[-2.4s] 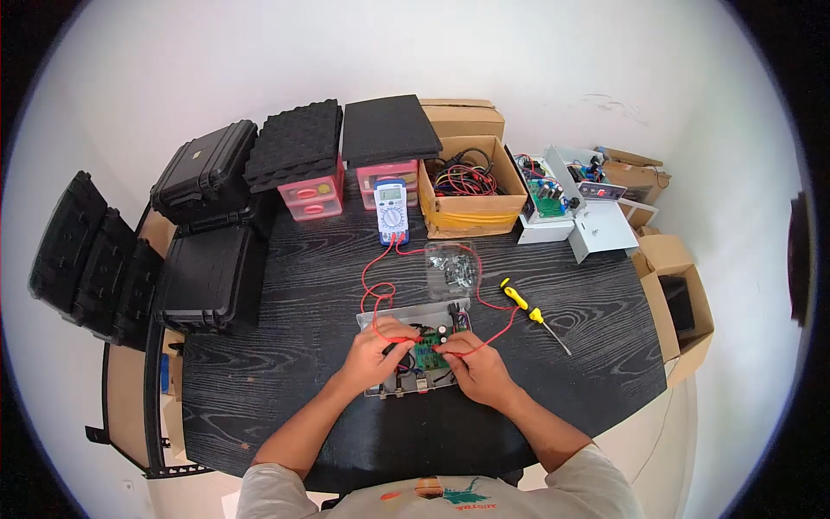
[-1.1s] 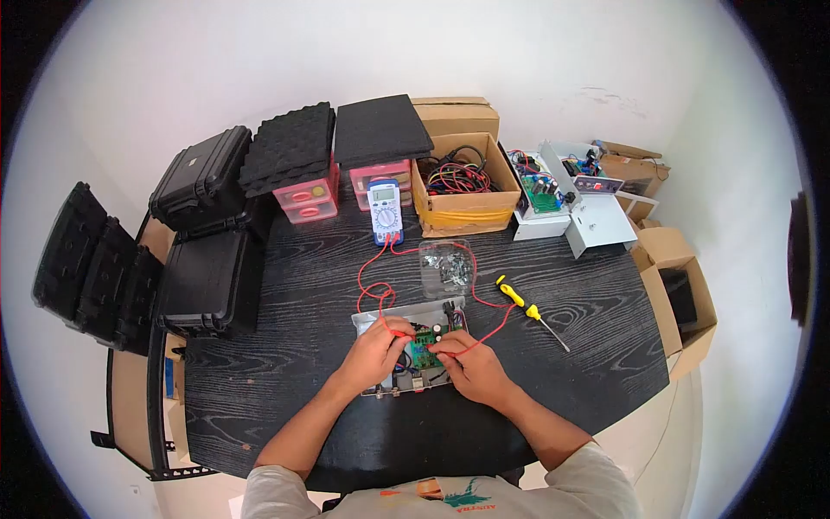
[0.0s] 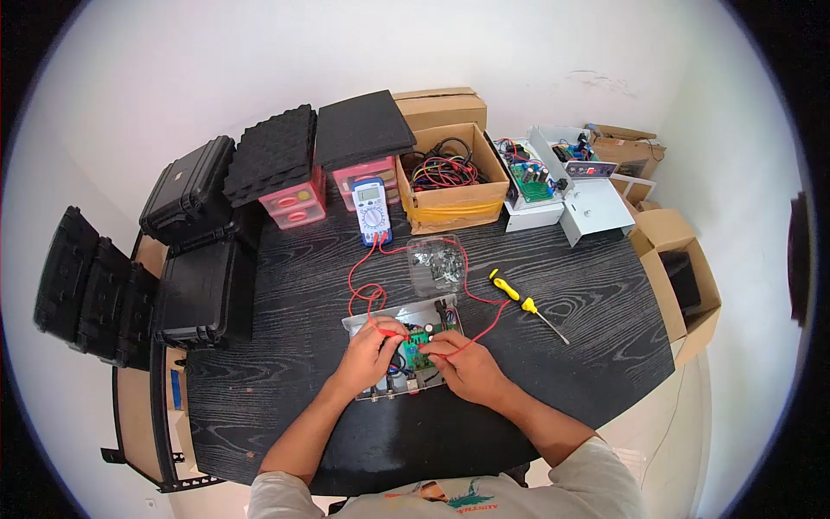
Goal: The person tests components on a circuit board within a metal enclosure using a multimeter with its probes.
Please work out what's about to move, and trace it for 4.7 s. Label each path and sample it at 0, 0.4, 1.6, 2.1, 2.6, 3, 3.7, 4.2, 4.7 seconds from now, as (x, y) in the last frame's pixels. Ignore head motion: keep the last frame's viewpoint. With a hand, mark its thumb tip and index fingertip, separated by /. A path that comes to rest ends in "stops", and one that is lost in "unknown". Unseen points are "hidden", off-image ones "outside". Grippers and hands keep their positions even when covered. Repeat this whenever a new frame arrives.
red multimeter test probe: (393, 335) (393, 333) (392, 334) (392, 334) (385, 347) (388, 352) (390, 350) (391, 352) (382, 345)
left hand: (401, 337)/(403, 333) (400, 336)/(402, 333) (400, 338)/(402, 332) (399, 339)/(401, 333) (392, 347)/(393, 344) (401, 358)/(400, 353) (402, 357)/(401, 353) (402, 358)/(403, 353) (394, 349)/(398, 347)

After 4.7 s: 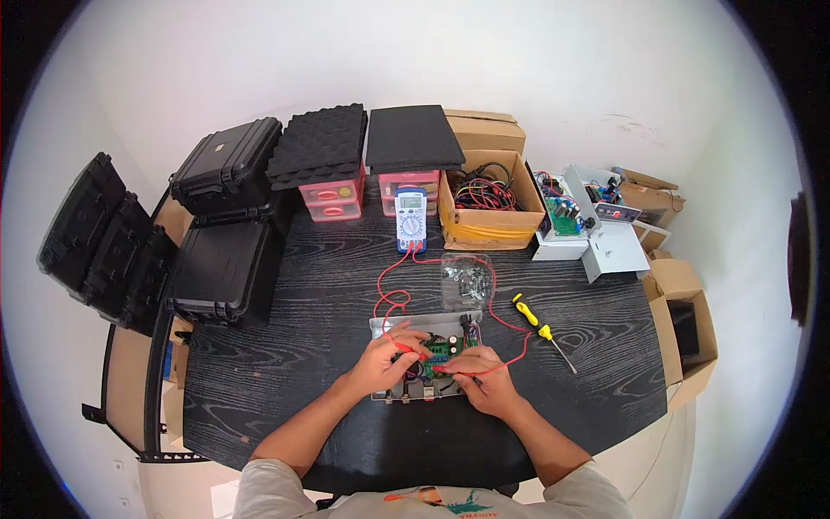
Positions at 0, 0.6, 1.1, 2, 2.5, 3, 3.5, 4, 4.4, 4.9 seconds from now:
red multimeter test probe: (407, 349) (412, 349) (406, 346) (412, 223) (410, 226) (412, 224) (398, 335) (409, 359) stops
red multimeter test probe: (453, 371) (450, 372) (464, 361) (483, 340) (481, 341) (481, 340) (479, 347) (462, 367) (456, 373) (453, 375)
left hand: (419, 355)/(423, 354) (420, 352)/(423, 355) (410, 345)/(416, 347) (417, 229)/(399, 215) (412, 232)/(403, 218) (409, 224)/(403, 213) (413, 338)/(418, 333) (424, 367)/(421, 360) stops
right hand: (452, 377)/(446, 368) (451, 378)/(444, 369) (480, 356)/(470, 356) (501, 321)/(488, 331) (496, 322)/(484, 331) (497, 322)/(484, 331) (494, 327)/(480, 335) (464, 368)/(458, 365) (454, 379)/(449, 371) (453, 381)/(447, 372)

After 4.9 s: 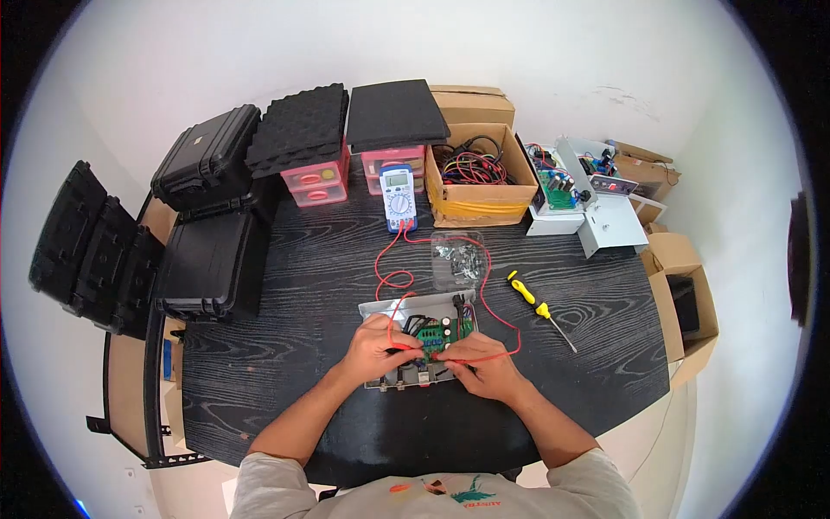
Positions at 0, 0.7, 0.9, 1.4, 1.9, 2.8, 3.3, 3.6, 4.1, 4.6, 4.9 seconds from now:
red multimeter test probe: (405, 348) (406, 347) (405, 345) (405, 343) (405, 342) (399, 335) (398, 336) (399, 335) (398, 335) (404, 328) (404, 328)
left hand: (419, 358)/(417, 345) (421, 358)/(418, 347) (421, 358)/(418, 346) (419, 354)/(418, 347) (416, 352)/(417, 345) (407, 339)/(408, 341) (410, 341)/(408, 341) stops

